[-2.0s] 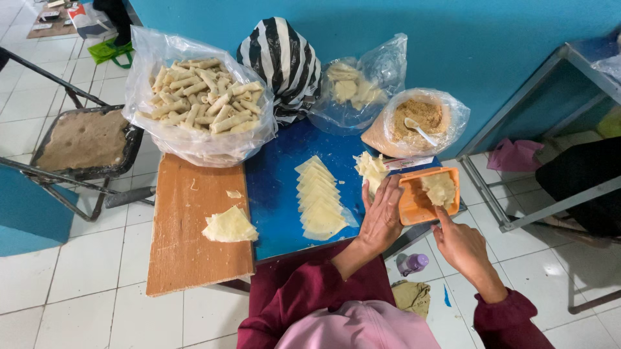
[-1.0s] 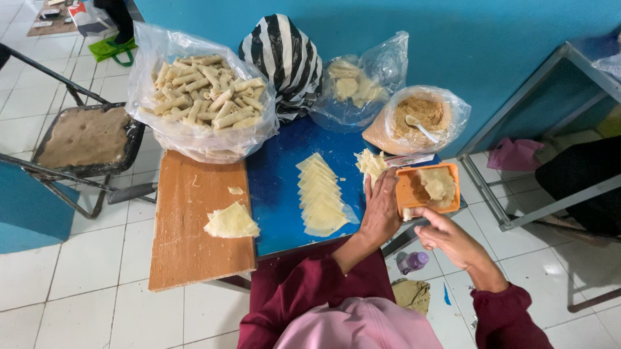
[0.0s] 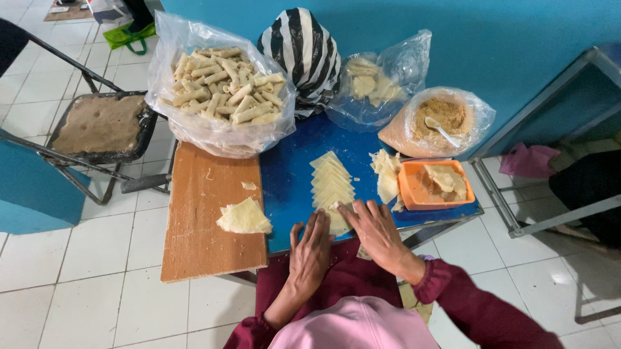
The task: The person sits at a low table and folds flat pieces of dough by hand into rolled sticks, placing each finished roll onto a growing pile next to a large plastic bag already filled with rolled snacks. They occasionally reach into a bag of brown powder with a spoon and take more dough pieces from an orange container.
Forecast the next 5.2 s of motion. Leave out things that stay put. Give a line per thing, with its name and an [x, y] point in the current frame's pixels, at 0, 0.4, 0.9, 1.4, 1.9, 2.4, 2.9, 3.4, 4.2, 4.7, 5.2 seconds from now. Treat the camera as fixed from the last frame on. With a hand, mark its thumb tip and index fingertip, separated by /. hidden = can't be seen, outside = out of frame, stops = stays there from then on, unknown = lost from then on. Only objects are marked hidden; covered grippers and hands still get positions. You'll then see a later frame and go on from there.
left hand: [331, 236]/[326, 215] [332, 238]/[327, 217] [337, 234]/[329, 222] [338, 234]/[328, 221] [332, 233]/[326, 221] [341, 224]/[327, 206] [338, 222]/[326, 210] [315, 220]/[324, 214] [331, 192]/[324, 182] stops
right hand: [360, 224]/[341, 204] [364, 222]/[332, 205] [365, 211]/[337, 191] [357, 202]/[333, 185] [363, 215]/[333, 200] [362, 197]/[332, 179] [356, 188]/[329, 175] [356, 196]/[335, 171] [362, 180]/[326, 166] [355, 159]/[326, 146] [351, 159]/[327, 142]

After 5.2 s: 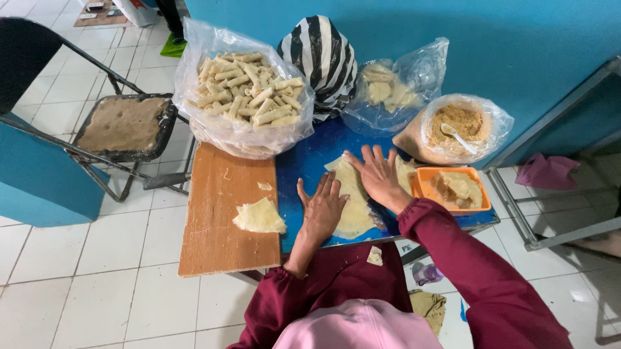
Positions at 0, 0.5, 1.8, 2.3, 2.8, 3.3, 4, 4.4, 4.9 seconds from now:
left hand: [347, 195]/[338, 186] [346, 195]/[337, 186] [334, 203]/[332, 187] [338, 208]/[332, 186] [340, 224]/[330, 211] [339, 230]/[328, 225] [336, 229]/[335, 229] [338, 233]/[336, 225] [337, 234]/[335, 223]
right hand: [364, 164]/[340, 147] [376, 168]/[360, 155] [375, 190]/[352, 176] [379, 207]/[354, 192] [363, 252]/[354, 214] [391, 248]/[368, 219] [470, 146]/[471, 136] [477, 143]/[476, 138] [487, 143]/[484, 136]

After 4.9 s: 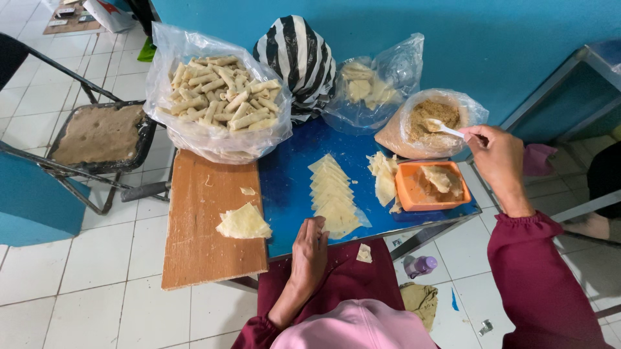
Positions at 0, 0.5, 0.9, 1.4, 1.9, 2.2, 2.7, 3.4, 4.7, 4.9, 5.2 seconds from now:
white plastic spoon: [446, 130] [431, 140] [353, 217] [353, 222] [442, 122] [436, 131] stops
left hand: [326, 234]/[323, 223] [326, 233]/[322, 221] [326, 233]/[320, 217] [329, 229]/[322, 215] [332, 238]/[329, 219] [329, 230]/[327, 218] [327, 228]/[326, 218] [332, 226]/[331, 225] [334, 223]/[332, 221] [332, 220]/[331, 215] [331, 225]/[329, 215]
right hand: [466, 135]/[464, 129] [455, 149]/[450, 141] [375, 217]/[370, 212] [376, 222]/[374, 217] [457, 129]/[458, 129] [400, 182]/[394, 178] [358, 239]/[358, 221] [345, 221]/[346, 217] [340, 222]/[339, 215] [350, 223]/[341, 211] [351, 225]/[339, 207]

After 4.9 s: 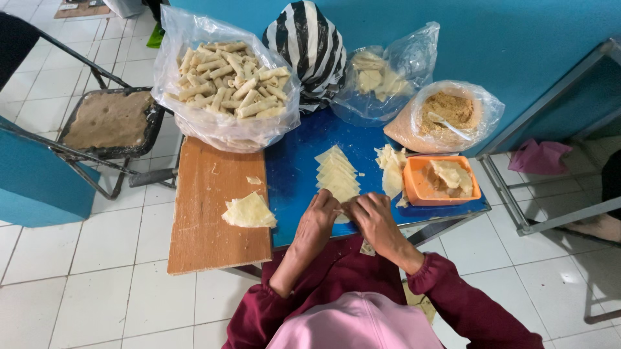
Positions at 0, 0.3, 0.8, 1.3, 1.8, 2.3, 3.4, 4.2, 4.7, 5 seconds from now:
white plastic spoon: [446, 124] [446, 124] [446, 124] [446, 124] [445, 123] [448, 119] [357, 208] [433, 156] [441, 121] [441, 121]
thin dough wrapper: [341, 210] [340, 207] [343, 194] [296, 150] [229, 87] stops
left hand: [337, 212]/[336, 207] [336, 217]/[335, 207] [342, 233]/[341, 215] [342, 233]/[342, 213] [344, 234]/[343, 214] [342, 235]/[343, 214] [326, 217]/[317, 209] [324, 218]/[318, 213] [322, 223]/[325, 214] [327, 218]/[326, 219]
right hand: [355, 216]/[347, 203] [356, 218]/[344, 200] [342, 198]/[332, 181] [358, 92]/[349, 61] [459, 136]/[460, 129] [464, 127]/[460, 123] [379, 215]/[374, 209] [446, 172]/[449, 168] [374, 200]/[371, 194] [364, 215]/[367, 208]

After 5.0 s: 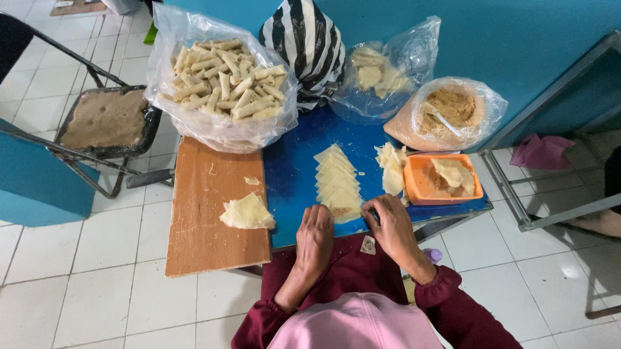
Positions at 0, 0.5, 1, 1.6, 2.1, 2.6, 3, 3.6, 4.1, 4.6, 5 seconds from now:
thin dough wrapper: [344, 209] [342, 210] [345, 209] [342, 210] [342, 202] [342, 204] [341, 201] [343, 187] [280, 75] [278, 90] [278, 90]
left hand: [328, 217]/[326, 218] [334, 215]/[331, 210] [341, 221]/[339, 209] [338, 214]/[337, 209] [336, 206]/[337, 206] [338, 208]/[341, 203] [336, 213]/[333, 200] [341, 227]/[342, 207] stops
right hand: [364, 213]/[367, 206] [358, 219]/[353, 207] [353, 209]/[351, 204] [347, 212]/[347, 205] [346, 204]/[345, 202] [347, 206]/[346, 198] [358, 209]/[345, 192] [343, 194]/[333, 174] [336, 81]/[323, 54] [453, 129]/[460, 123] [460, 128]/[459, 120]

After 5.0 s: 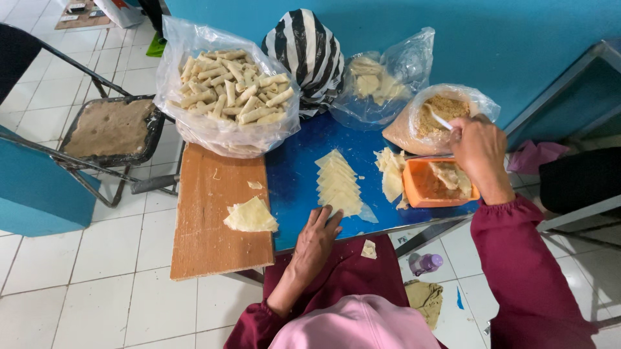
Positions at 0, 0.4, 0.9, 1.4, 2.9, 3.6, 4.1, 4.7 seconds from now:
white plastic spoon: [440, 119] [441, 121] [449, 121] [377, 189] [438, 118] stops
left hand: [341, 229]/[341, 210] [339, 230]/[341, 210] [342, 231]/[342, 212] [325, 218]/[321, 209] [321, 212]/[322, 211] [329, 212]/[327, 211] [332, 211]/[331, 207] [343, 222]/[337, 205]
right hand: [456, 133]/[455, 126] [454, 128]/[456, 127] [467, 129]/[464, 129] [408, 205]/[399, 203] [442, 132]/[443, 122] [360, 212]/[364, 204] [360, 211]/[363, 206] [354, 216]/[352, 209]

